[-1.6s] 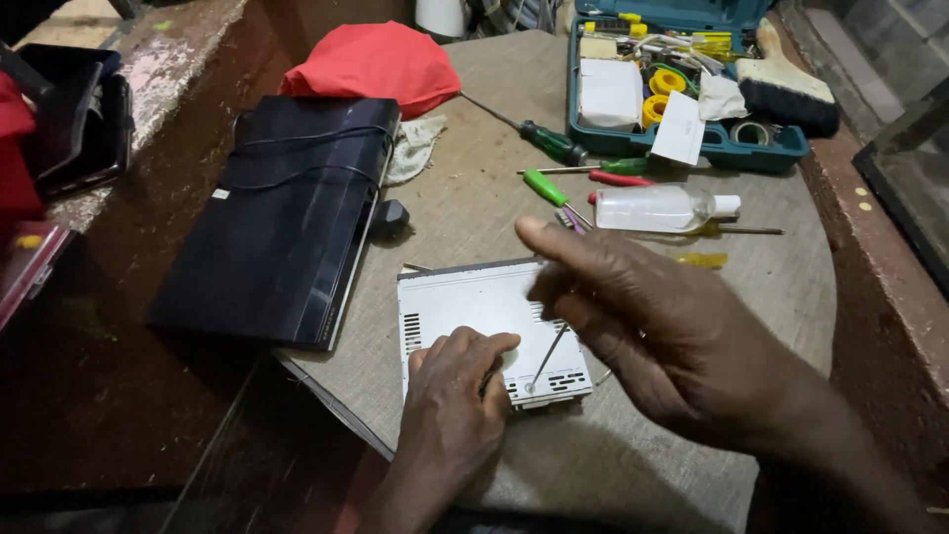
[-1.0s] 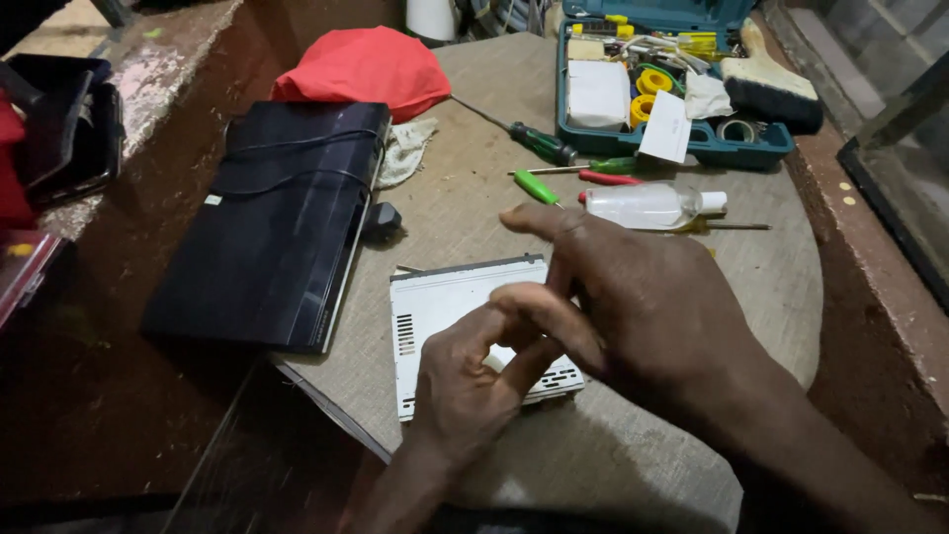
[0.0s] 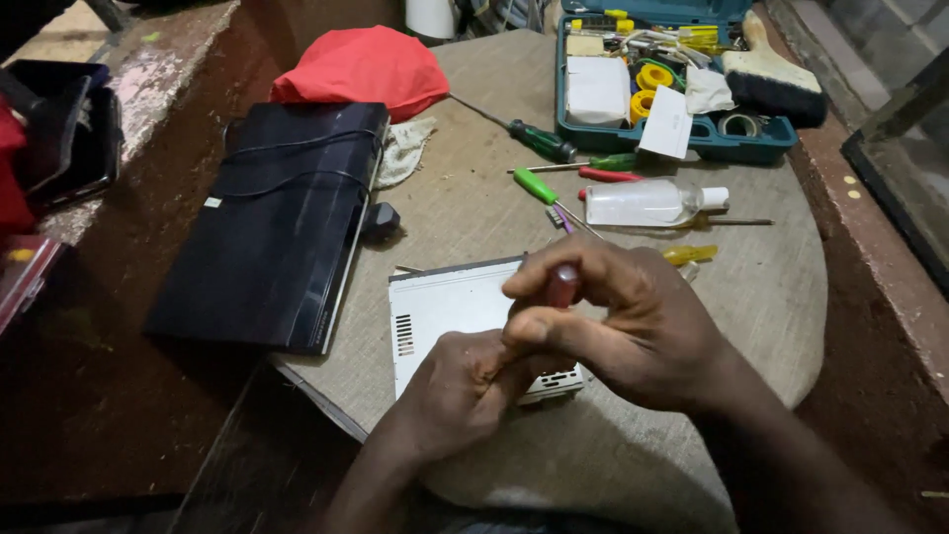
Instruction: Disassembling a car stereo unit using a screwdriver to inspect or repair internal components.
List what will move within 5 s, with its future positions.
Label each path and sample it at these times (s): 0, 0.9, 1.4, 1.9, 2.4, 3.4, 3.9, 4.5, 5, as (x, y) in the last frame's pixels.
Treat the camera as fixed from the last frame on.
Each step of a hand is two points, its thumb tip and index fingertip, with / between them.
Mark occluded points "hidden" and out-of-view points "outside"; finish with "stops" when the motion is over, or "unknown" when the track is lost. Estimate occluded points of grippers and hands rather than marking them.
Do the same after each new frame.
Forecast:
red-handled screwdriver: (558, 297) (567, 294) (558, 303) (545, 300) (547, 299) (550, 298) (607, 280) (676, 259) (663, 249)
right hand: (520, 319)/(505, 285) (549, 301)/(531, 201) (551, 323)/(491, 236) (541, 324)/(518, 286) (540, 345)/(501, 305) (532, 314)/(543, 280) (529, 377)/(508, 340) (693, 227)/(694, 177) (564, 238)/(560, 234)

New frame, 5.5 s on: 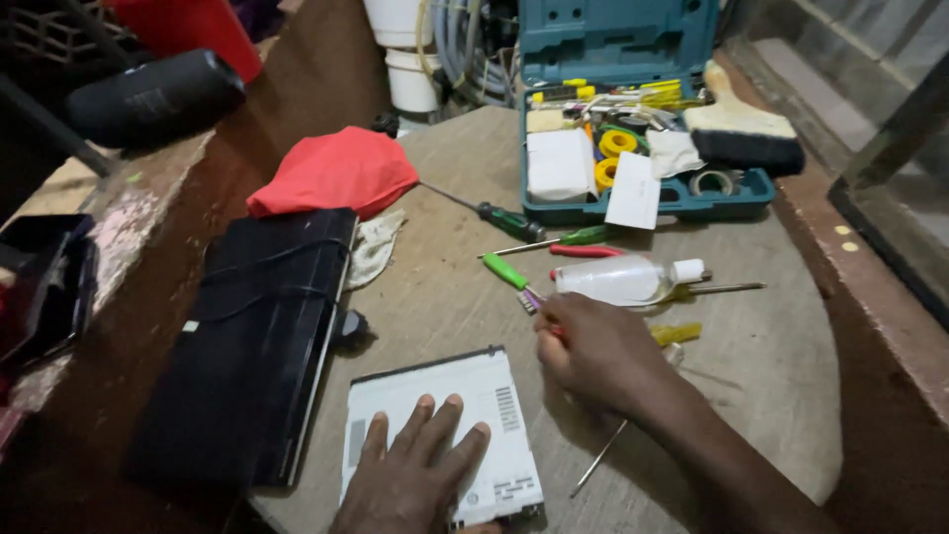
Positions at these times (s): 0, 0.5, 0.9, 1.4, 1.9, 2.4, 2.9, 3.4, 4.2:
silver car stereo unit: (440, 442) (429, 386) (427, 380) (502, 370) (444, 376) (379, 426) (362, 448) (354, 468) (353, 478)
red-handled screwdriver: (571, 338) (632, 431) (626, 412) (692, 381) (559, 367) (575, 360) (521, 402) (512, 371) (492, 308)
left hand: (468, 505)/(479, 430) (457, 386)/(468, 346) (458, 425)/(449, 340) (489, 438)/(423, 348) (439, 419)/(386, 371) (362, 489)/(348, 386) (347, 514)/(341, 396) (367, 515)/(346, 401) (364, 527)/(359, 407)
right hand: (543, 341)/(541, 339) (581, 423)/(573, 420) (588, 404)/(581, 401) (639, 375)/(629, 377) (531, 372)/(522, 381) (534, 370)/(527, 370) (483, 414)/(480, 419) (409, 420)/(410, 417) (378, 425)/(403, 414)

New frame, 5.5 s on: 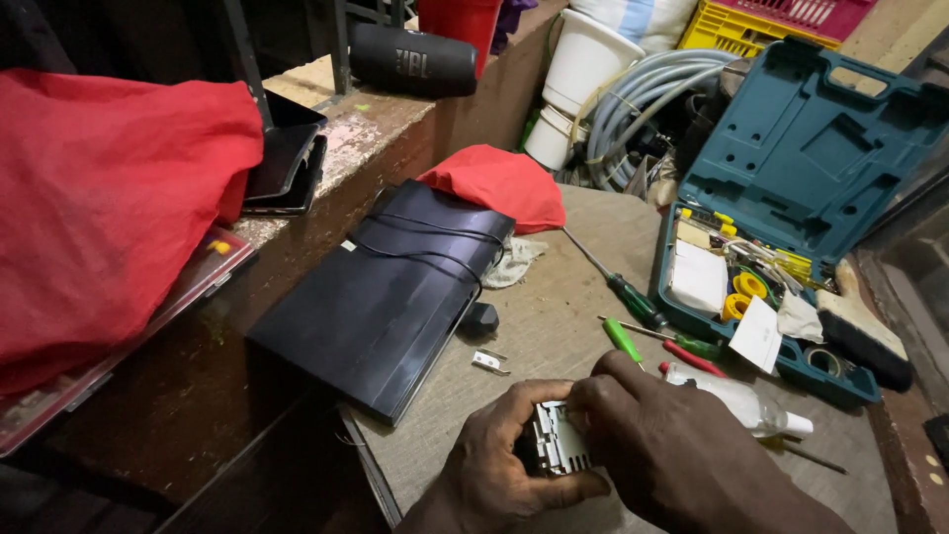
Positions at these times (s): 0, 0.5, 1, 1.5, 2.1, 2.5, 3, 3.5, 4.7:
silver car stereo unit: (569, 439) (561, 432) (563, 430) (562, 423) (552, 422) (551, 420) (559, 425) (562, 421) (606, 397)
red-handled screwdriver: hidden (749, 420) hidden hidden hidden hidden (606, 384) (613, 381) (772, 381)
left hand: (596, 483)/(570, 383) (594, 478)/(568, 379) (591, 473)/(562, 376) (587, 470)/(553, 373) (587, 469)/(552, 375) (586, 464)/(548, 373) (579, 467)/(550, 389) (582, 462)/(550, 386) (576, 443)/(546, 380)
right hand: (594, 444)/(589, 417) (602, 458)/(587, 414) (588, 421)/(578, 401) (575, 403)/(574, 400) (568, 400)/(575, 403) (567, 393)/(572, 397) (575, 391)/(571, 391) (568, 388)/(575, 392) (920, 408)/(904, 345)

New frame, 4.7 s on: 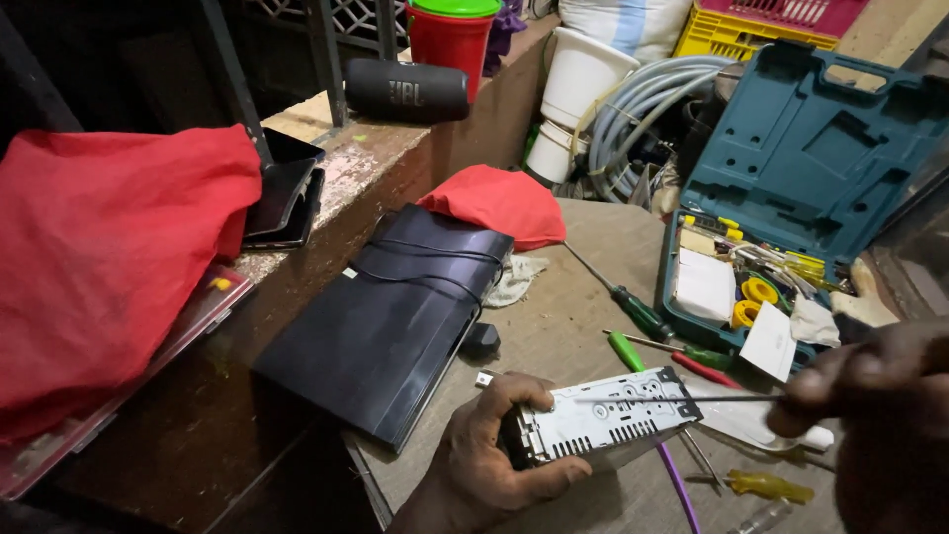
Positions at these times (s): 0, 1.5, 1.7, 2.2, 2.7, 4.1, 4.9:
red-handled screwdriver: (771, 398) (704, 412) (699, 421) (651, 377) (636, 308) (628, 291) (615, 278)
right hand: (926, 423)/(905, 356) (820, 415)/(852, 378) (792, 422)/(835, 397) (703, 350)/(739, 285) (626, 277)/(667, 203) (639, 251)/(634, 157) (622, 226)/(590, 125)

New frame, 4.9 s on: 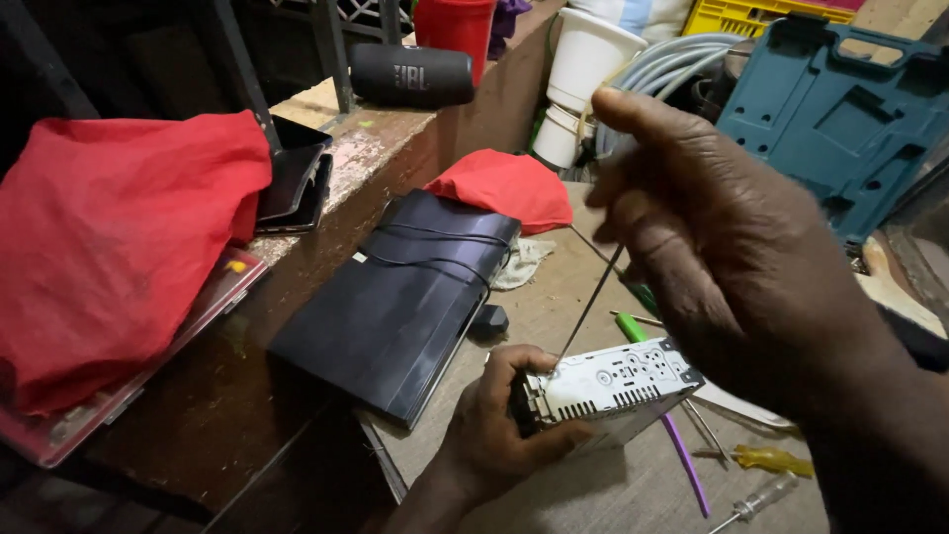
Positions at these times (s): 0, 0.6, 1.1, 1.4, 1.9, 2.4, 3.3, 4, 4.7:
red-handled screwdriver: (617, 252) (611, 255) (625, 249) (629, 243) (623, 253) (631, 257) (639, 268) (623, 267) (627, 273)
right hand: (623, 201)/(591, 100) (587, 195)/(590, 133) (639, 190)/(610, 84) (621, 195)/(610, 103) (643, 209)/(605, 89) (621, 194)/(606, 123) (620, 245)/(623, 132) (609, 211)/(596, 137) (630, 216)/(609, 116)

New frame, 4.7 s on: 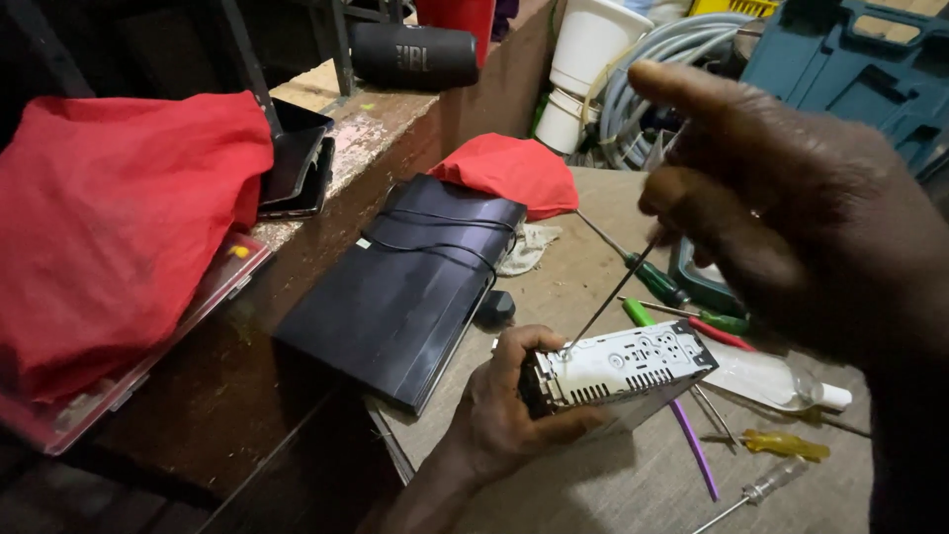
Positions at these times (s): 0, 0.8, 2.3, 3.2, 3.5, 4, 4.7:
silver car stereo unit: (623, 372) (622, 370) (626, 367) (617, 369) (619, 374) (622, 375) (660, 452)
red-handled screwdriver: (649, 246) (676, 234) (665, 250) (666, 245) (658, 252) (656, 240) (932, 384)
small metal screw: (566, 356) (572, 348) (587, 339) (555, 345) (569, 354) (565, 352) hidden
left hand: (596, 418)/(554, 343) (595, 419)/(555, 344) (596, 417)/(555, 341) (593, 419)/(554, 344) (593, 420)/(553, 346) (593, 419)/(551, 345) (632, 519)/(603, 416)
right hand: (653, 186)/(633, 79) (701, 191)/(659, 84) (695, 203)/(625, 125) (684, 213)/(653, 118) (643, 219)/(651, 154) (651, 215)/(684, 192) outside

